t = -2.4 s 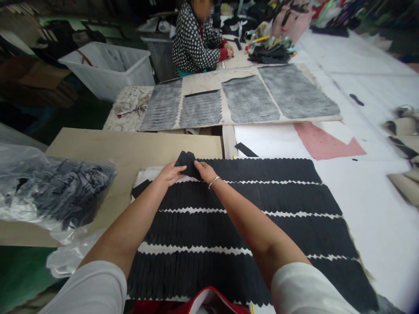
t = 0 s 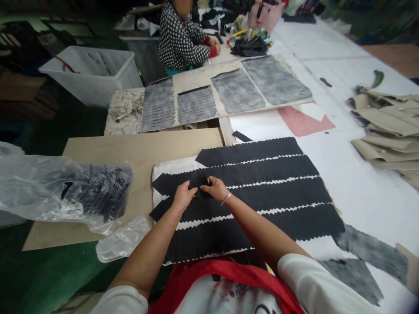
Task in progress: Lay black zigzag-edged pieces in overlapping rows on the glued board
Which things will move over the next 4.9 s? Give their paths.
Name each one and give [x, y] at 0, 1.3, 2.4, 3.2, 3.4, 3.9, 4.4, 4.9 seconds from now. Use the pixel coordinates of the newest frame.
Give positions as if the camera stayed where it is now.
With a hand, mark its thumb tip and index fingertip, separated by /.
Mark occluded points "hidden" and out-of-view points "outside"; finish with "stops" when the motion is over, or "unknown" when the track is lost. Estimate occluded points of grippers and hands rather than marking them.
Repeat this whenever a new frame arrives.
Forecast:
stack of black fabric strips: [202, 184] [199, 156] [198, 157] [195, 156] [194, 156] [193, 156] stops
left hand: [200, 188]/[198, 184] [195, 161]/[195, 158] [194, 160]/[193, 158] [192, 160]/[191, 159] [192, 160]/[191, 159] [191, 161]/[189, 157] stops
right hand: [199, 187]/[209, 186] [210, 157]/[208, 157] [208, 164]/[205, 163] [207, 164]/[203, 162] [207, 164]/[203, 162] [206, 164]/[202, 163] stops

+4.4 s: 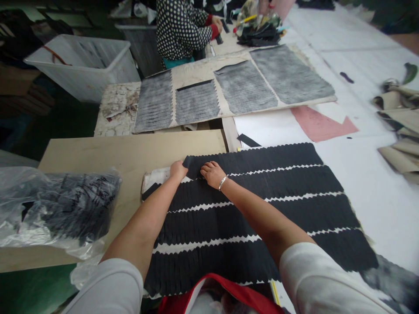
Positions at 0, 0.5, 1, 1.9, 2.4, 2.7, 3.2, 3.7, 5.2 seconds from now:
stack of black fabric strips: [189, 164] [187, 164] [186, 165] [183, 165] [183, 165] [182, 165] [182, 165] [181, 165] [177, 166]
left hand: [186, 169]/[185, 166] [185, 169]/[183, 167] [184, 170]/[182, 167] [182, 170]/[180, 167] [181, 170]/[180, 167] [180, 170]/[180, 167] [180, 171]/[178, 167] [179, 171]/[177, 167] [176, 173]/[174, 169]
right hand: [203, 175]/[199, 173] [202, 175]/[198, 173] [201, 175]/[199, 174] [197, 176]/[195, 174] [195, 175]/[194, 174] [195, 176]/[191, 173] [195, 176]/[190, 173] [193, 176]/[189, 173] [191, 177]/[188, 175]

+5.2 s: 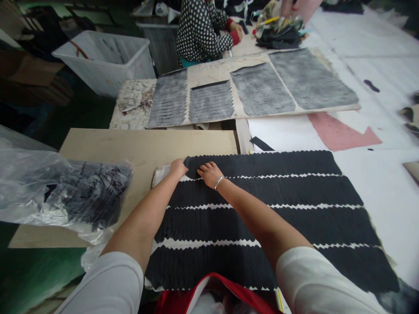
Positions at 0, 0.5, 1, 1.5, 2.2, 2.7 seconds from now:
left hand: [187, 170]/[184, 166] [186, 170]/[184, 165] [184, 171]/[182, 166] [184, 171]/[182, 166] [181, 169]/[177, 163] [186, 176]/[191, 175]

